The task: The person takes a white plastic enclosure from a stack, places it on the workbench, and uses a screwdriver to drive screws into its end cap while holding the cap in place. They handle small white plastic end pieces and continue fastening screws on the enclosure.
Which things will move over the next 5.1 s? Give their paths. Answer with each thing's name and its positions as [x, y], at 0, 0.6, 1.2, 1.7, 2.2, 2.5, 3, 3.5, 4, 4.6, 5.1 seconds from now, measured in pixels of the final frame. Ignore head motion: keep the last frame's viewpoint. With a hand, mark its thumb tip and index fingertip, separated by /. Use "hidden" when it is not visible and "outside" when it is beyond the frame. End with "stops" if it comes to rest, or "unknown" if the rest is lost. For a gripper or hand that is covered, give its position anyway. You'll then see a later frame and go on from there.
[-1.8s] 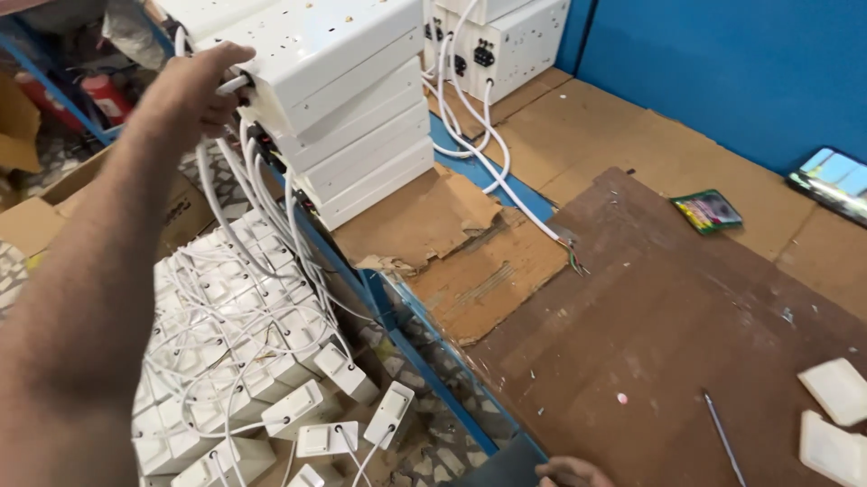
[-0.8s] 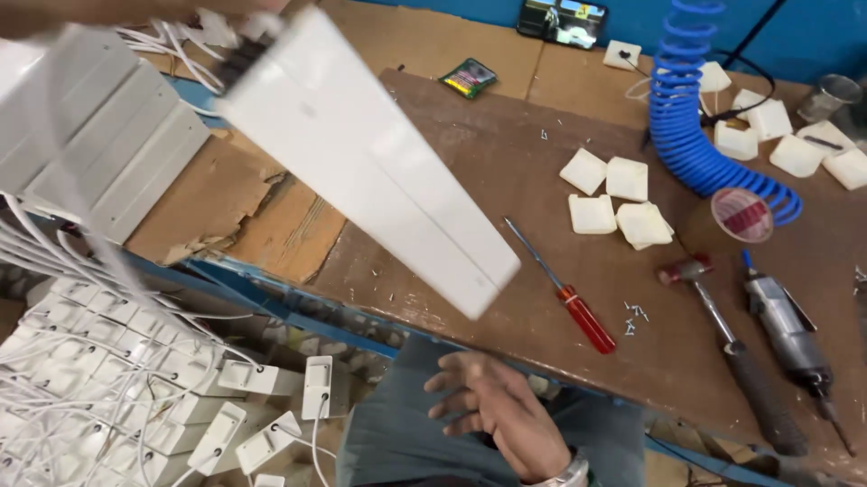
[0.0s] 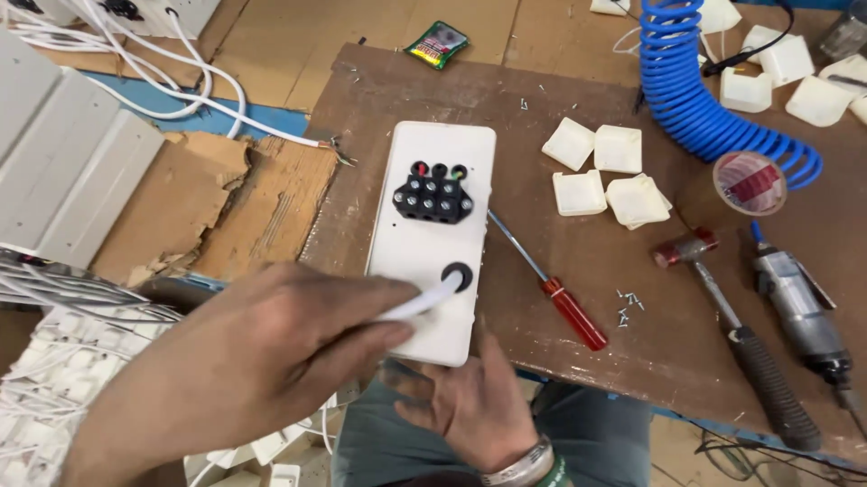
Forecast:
white enclosure with cable: [431, 243] [463, 257] [375, 327] [418, 205] [445, 201] [454, 202] stops
small white plastic end cap: [580, 193] [580, 193] [580, 193] [580, 193] [580, 193] [584, 192] [562, 456] [534, 433] [543, 357] [530, 372] [525, 426]
left hand: [399, 334]/[419, 300] [492, 180]/[477, 134] [359, 390]/[323, 332] [428, 295]/[406, 273] [480, 336]/[471, 323] [494, 380]/[475, 356] outside/[571, 397] [545, 447]/[544, 425] [515, 352]/[513, 338] [534, 388]/[534, 374] [517, 446]/[520, 422]
right hand: [492, 323]/[416, 326] [510, 338]/[440, 331] [477, 360]/[436, 328] [476, 235]/[427, 234] [517, 247]/[491, 233] [581, 225]/[579, 202] [582, 477]/[573, 449] [641, 309]/[643, 295] [615, 317]/[617, 304] [627, 367]/[633, 359] [544, 328]/[547, 324]

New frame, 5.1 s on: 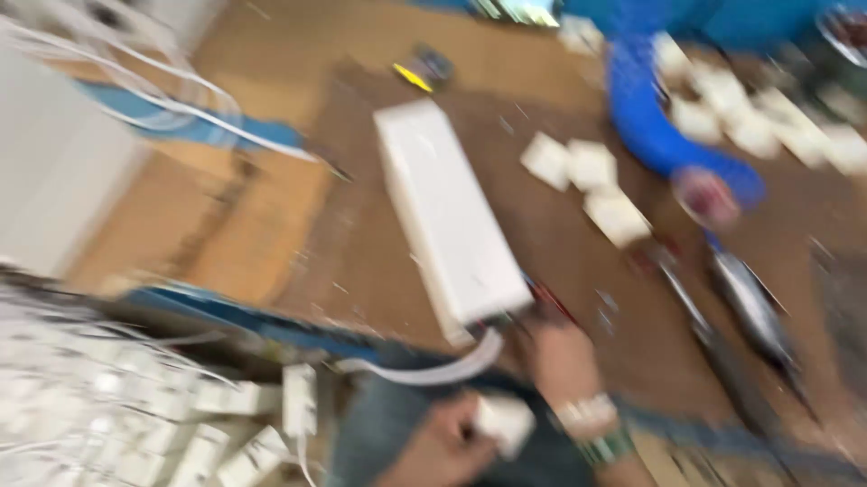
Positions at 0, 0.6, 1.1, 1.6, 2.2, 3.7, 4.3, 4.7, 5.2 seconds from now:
small white plastic end cap: [503, 422] [511, 396] [521, 378] [523, 388] [519, 387] [517, 353] [497, 379] [479, 369] [470, 350]
red-handled screwdriver: [539, 291] [539, 291] [539, 291] [539, 291] [539, 291] [539, 291] [539, 291] [515, 278] [564, 434]
small metal screw: hidden hidden [547, 382] [541, 377] [539, 374] [537, 332] hidden hidden hidden
left hand: [495, 445]/[496, 421] [511, 410]/[516, 389] [517, 403]/[519, 382] [512, 394]/[521, 383] [503, 385]/[516, 382] [507, 360]/[521, 362] [468, 362]/[496, 371] [459, 366]/[479, 367] [452, 351]/[464, 350]
right hand: [512, 330]/[514, 327] [560, 373]/[563, 365] [559, 395]/[564, 381] [590, 352]/[596, 339] [594, 323]/[600, 309] [535, 397]/[547, 386] [508, 392]/[522, 359] [525, 307]/[535, 275] [601, 484]/[599, 458]

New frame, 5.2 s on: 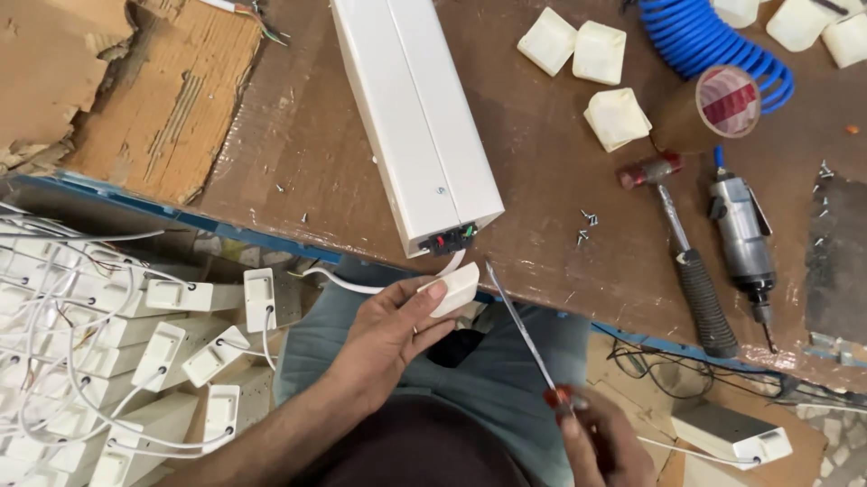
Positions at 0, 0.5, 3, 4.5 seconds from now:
small white plastic end cap: [452, 289] [455, 280] [470, 243] [483, 233]
left hand: [430, 287]/[444, 283] [441, 286]/[437, 274] [504, 289]/[525, 289] [448, 240]/[482, 244]
right hand: [573, 421]/[574, 394] [560, 435]/[576, 399] unknown

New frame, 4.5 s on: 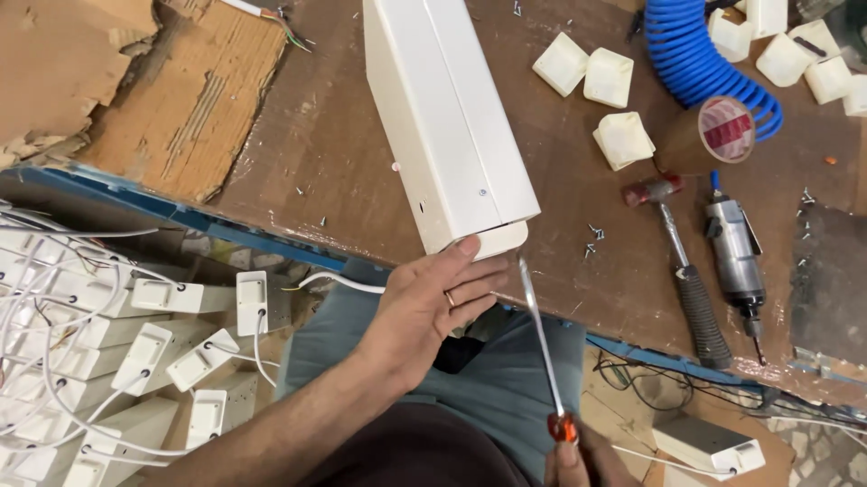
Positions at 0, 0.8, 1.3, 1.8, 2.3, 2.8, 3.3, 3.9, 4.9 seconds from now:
red-handled screwdriver: [555, 392] [507, 381] [519, 376] [533, 378] [528, 378] [517, 379] [506, 382] [506, 384] [559, 389]
left hand: [466, 246]/[493, 252] [470, 255]/[492, 254] [477, 257]/[488, 247] [472, 253]/[487, 247] [481, 253]/[488, 238] [468, 288]/[494, 292] [469, 292]/[490, 300] [472, 298]/[484, 306] [519, 279]/[546, 286]
right hand: [566, 436]/[564, 418] [513, 415]/[525, 395] [525, 409]/[528, 390] [534, 408]/[550, 384] [532, 411]/[533, 392] [544, 410]/[512, 409] [529, 419]/[498, 417] [512, 427]/[493, 421] [563, 434]/[570, 411]

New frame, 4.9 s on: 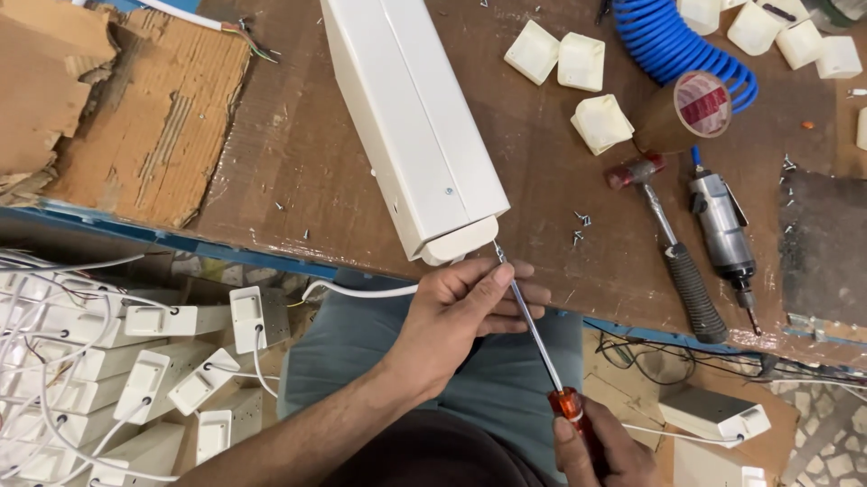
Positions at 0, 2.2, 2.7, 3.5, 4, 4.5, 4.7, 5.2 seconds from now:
white enclosure with cable: [410, 115] [426, 131] [427, 128] [417, 133] [421, 127] [417, 133] [419, 129] [412, 124]
small white plastic end cap: [459, 241] [472, 251] [479, 242] [469, 248] [468, 245] [468, 247] [467, 247] [461, 241]
red-handled screwdriver: [555, 377] hidden hidden [579, 353] [564, 360] [558, 367] [576, 356] [578, 346]
left hand: [502, 272]/[530, 276] outside outside outside outside outside outside outside

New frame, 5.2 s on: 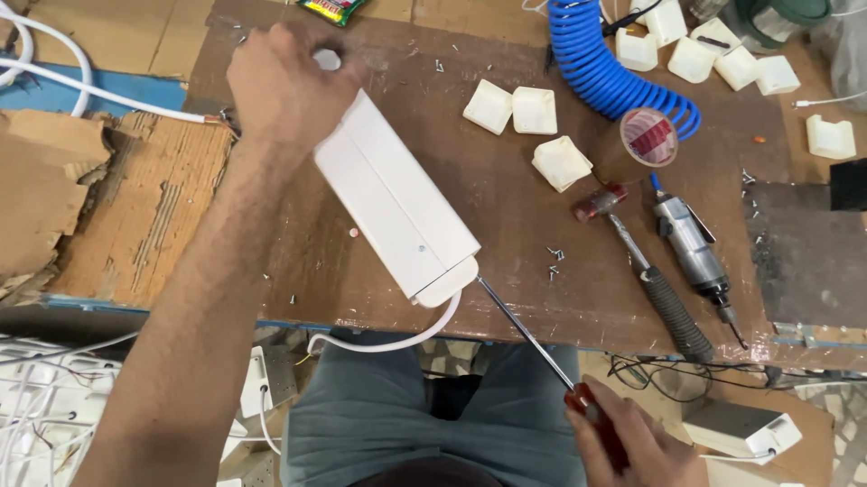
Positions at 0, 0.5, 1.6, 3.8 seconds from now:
red-handled screwdriver: [564, 377] [561, 391] [559, 385] [496, 414]
right hand: [578, 419]/[597, 380] [593, 414]/[591, 412] [584, 423]/[573, 408] [532, 435]/[504, 442]

